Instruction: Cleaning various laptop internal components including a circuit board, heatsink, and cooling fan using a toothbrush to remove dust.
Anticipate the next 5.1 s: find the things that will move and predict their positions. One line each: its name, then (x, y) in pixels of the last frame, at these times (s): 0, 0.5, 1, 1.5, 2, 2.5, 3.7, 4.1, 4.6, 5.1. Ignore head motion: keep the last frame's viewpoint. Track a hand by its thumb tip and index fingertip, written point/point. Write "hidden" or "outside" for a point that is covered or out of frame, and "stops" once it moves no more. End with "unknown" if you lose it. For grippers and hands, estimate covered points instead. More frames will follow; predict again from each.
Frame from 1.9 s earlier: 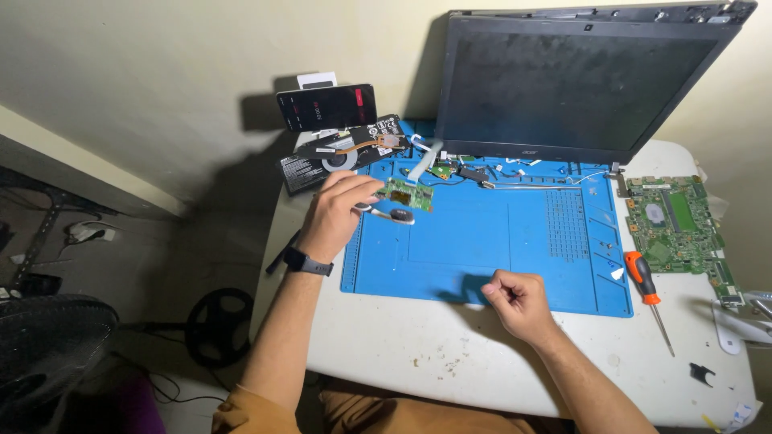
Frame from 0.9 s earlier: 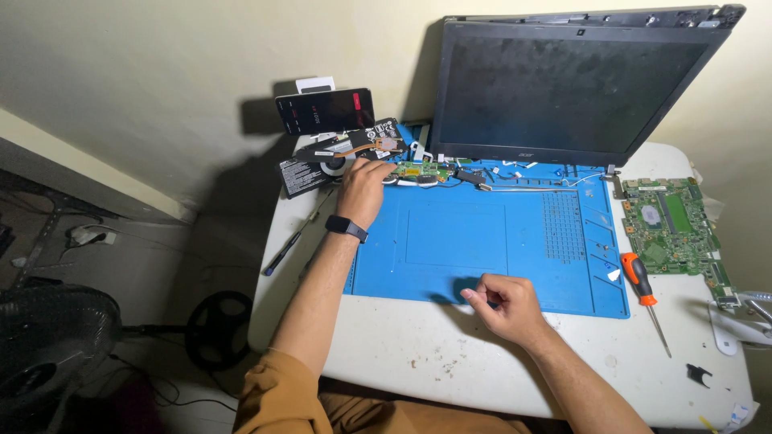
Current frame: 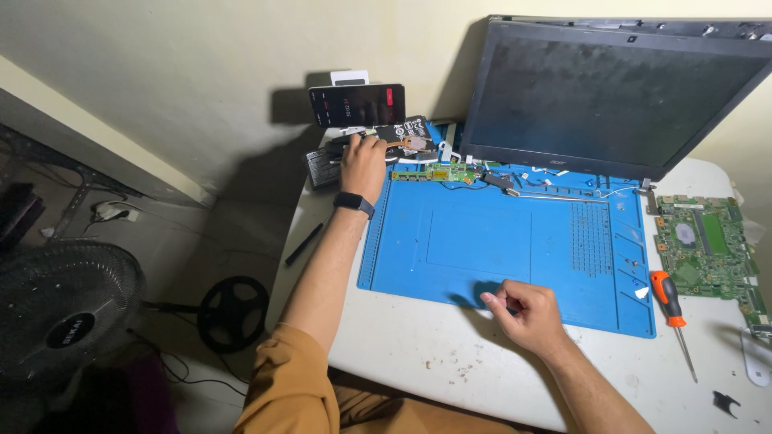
white and black toothbrush: (392, 160) (399, 157) (403, 174) (479, 306) (499, 275) (496, 246) (487, 229) (485, 222) (502, 246) (498, 249)
heatsink with copper heat pipe: (381, 145) (385, 146) (388, 150) (506, 273) (536, 264) (531, 282) (531, 287) (528, 290) (530, 286) (538, 282)
left hand: (380, 150)/(382, 147) (384, 146)/(383, 153) (385, 153)/(391, 149) (505, 270)/(516, 275) (524, 268)/(531, 252) (501, 240)/(477, 255) (487, 227)/(478, 242) (482, 218)/(473, 237) (503, 242)/(498, 256) (500, 244)/(494, 256)
right hand: (483, 294)/(501, 311) (483, 294)/(501, 311) (482, 293)/(501, 310) (535, 246)/(510, 242) (540, 232)/(528, 228) (530, 252)/(509, 237) (532, 257)/(516, 239) (528, 261)/(512, 239) (533, 260)/(520, 235) (545, 255)/(530, 234)

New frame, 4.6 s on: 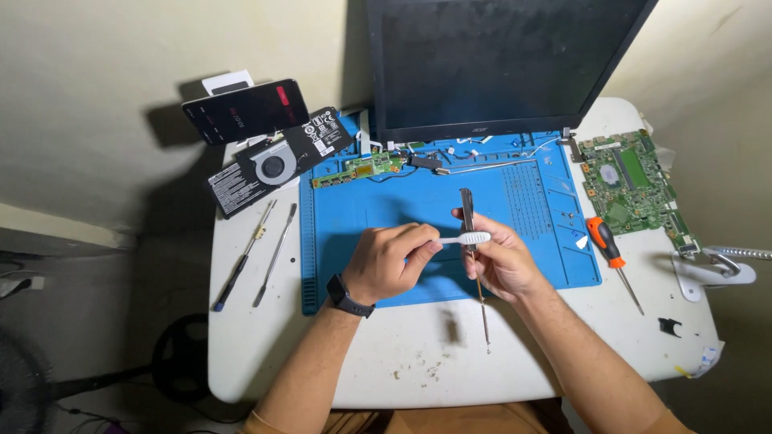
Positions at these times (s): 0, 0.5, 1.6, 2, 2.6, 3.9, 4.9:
white and black toothbrush: (438, 241) (435, 245) (424, 237) (416, 230) (429, 237) (419, 229) (413, 229)
left hand: (437, 237)/(437, 251) (435, 239)/(433, 252) (425, 232)/(427, 244) (416, 226)/(417, 240) (429, 232)/(430, 247) (418, 224)/(422, 237) (413, 225)/(419, 237)

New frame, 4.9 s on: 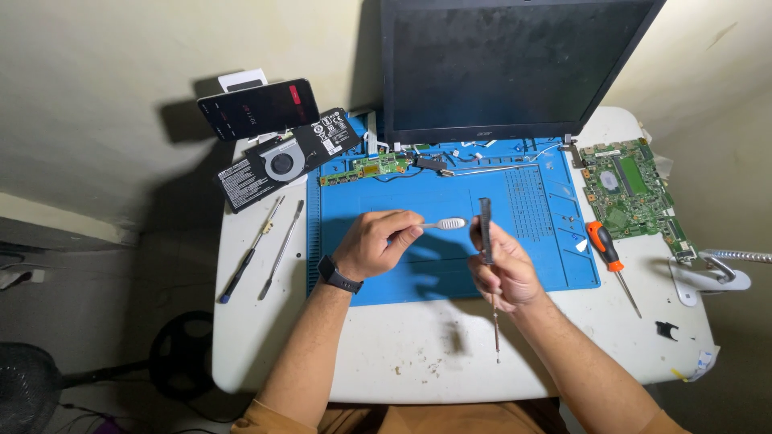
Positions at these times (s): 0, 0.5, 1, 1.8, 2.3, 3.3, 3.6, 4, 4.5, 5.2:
white and black toothbrush: (419, 227) (412, 214) (422, 217) (422, 218) (428, 220) (426, 216) (431, 231) (442, 239) (442, 242) (425, 224)
left hand: (420, 223)/(424, 235) (409, 211)/(412, 228) (420, 214)/(423, 231) (421, 214)/(421, 232) (425, 216)/(423, 235) (423, 214)/(430, 225) (431, 230)/(437, 239) (442, 236)/(450, 243) (440, 237)/(444, 248) (422, 221)/(428, 232)
right hand: (493, 245)/(472, 218) (491, 247)/(472, 222) (477, 245)/(457, 220) (479, 244)/(460, 219) (475, 243)/(457, 219) (476, 245)/(460, 217) (480, 241)/(464, 214) (490, 234)/(473, 209) (489, 234)/(471, 209) (476, 246)/(463, 220)

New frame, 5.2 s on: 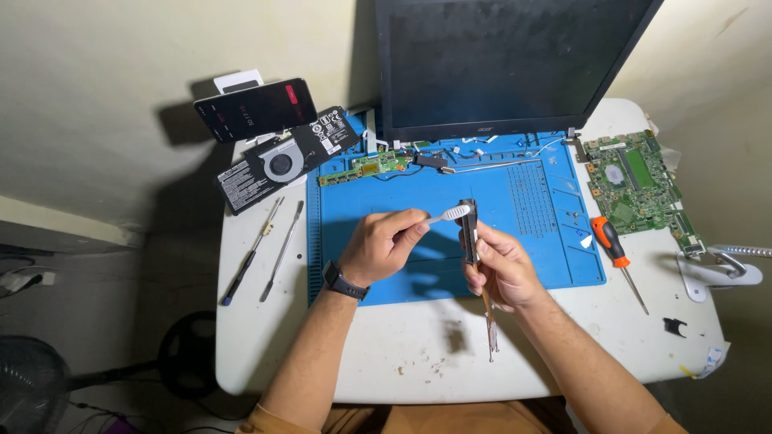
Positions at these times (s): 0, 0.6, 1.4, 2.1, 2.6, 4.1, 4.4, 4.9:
white and black toothbrush: (426, 222) (431, 215) (424, 212) (448, 229) (444, 241) stops
heatsink with copper heat pipe: (480, 278) (482, 271) (480, 280) (476, 254) (474, 259) (490, 274) (486, 275) (484, 281)
left hand: (423, 220)/(429, 230) (426, 216)/(435, 225) (421, 212)/(424, 223) (475, 260)/(454, 247) (478, 262)/(471, 235) (446, 237)/(430, 251) (439, 232)/(428, 247) (446, 232)/(429, 246)
right hand: (479, 243)/(465, 217) (482, 235)/(466, 208) (476, 241)/(460, 212) (485, 219)/(484, 203) (495, 212)/(482, 203) (493, 219)/(479, 216) (491, 222)/(476, 218) (486, 229)/(470, 223)

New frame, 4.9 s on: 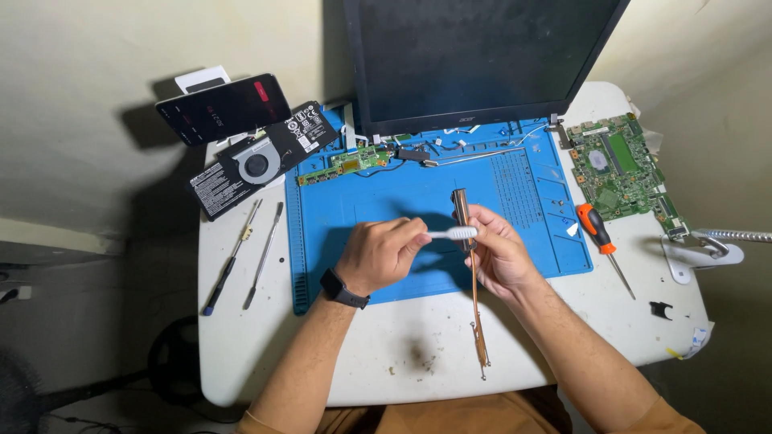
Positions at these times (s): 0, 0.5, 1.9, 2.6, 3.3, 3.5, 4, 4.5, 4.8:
white and black toothbrush: (427, 235) (363, 186) (281, 243) (259, 207) (254, 196) (241, 177) (253, 155) (219, 173) (224, 204)
heatsink with copper heat pipe: (473, 275) (464, 227) (359, 206) (307, 168) (303, 165) stops
silver and black laptop cooling fan: (257, 164) (257, 164) (257, 164) (257, 164) (257, 164) (257, 164) (263, 165) (251, 176) (264, 209)
left hand: (431, 230)/(415, 245) (354, 184)/(375, 202) (311, 248)/(327, 250) (278, 205)/(292, 210) (285, 208)/(264, 203) (267, 191)/(238, 183) (282, 172)/(243, 166) (269, 177)/(236, 188) (288, 203)/(253, 213)
right hand: (472, 222)/(456, 217) (496, 195)/(490, 190) (442, 249)/(443, 247) (438, 252)/(438, 244) (442, 253)/(441, 236) (442, 253)/(442, 235) (448, 259)/(447, 234) (446, 259)/(446, 233) (439, 262)/(437, 234)

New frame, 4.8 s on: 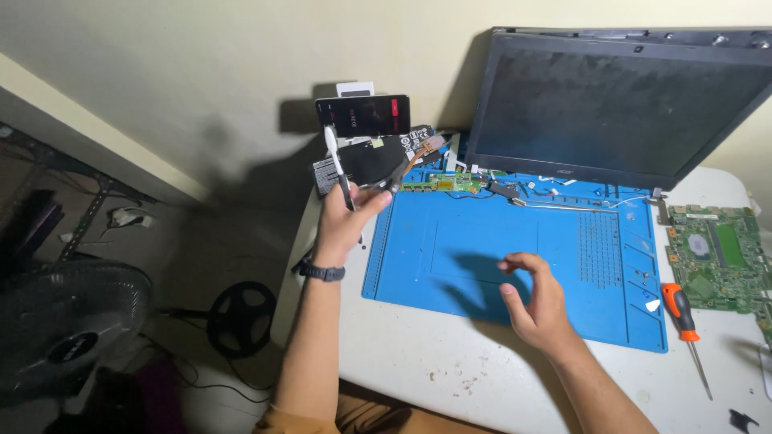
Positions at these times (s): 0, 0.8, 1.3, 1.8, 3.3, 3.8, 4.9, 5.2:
white and black toothbrush: (343, 181) (468, 228) (472, 237) (468, 231) (480, 240) (475, 238) (469, 233) (476, 244)
silver and black laptop cooling fan: (372, 193) (542, 243) (526, 253) (529, 250) (511, 258) (520, 260) (535, 250) (523, 252)
left hand: (391, 194)/(360, 195) (466, 224)/(472, 232) (476, 232)/(476, 235) (473, 228)/(469, 228) (483, 236)/(472, 242) (478, 235)/(467, 239) (471, 231)/(461, 233) (480, 244)/(468, 242)
right hand: (505, 284)/(510, 259) (537, 247)/(552, 241) (523, 257)/(530, 247) (524, 250)/(532, 238) (503, 259)/(510, 247) (512, 261)/(517, 247) (528, 248)/(533, 229) (514, 263)/(526, 229)

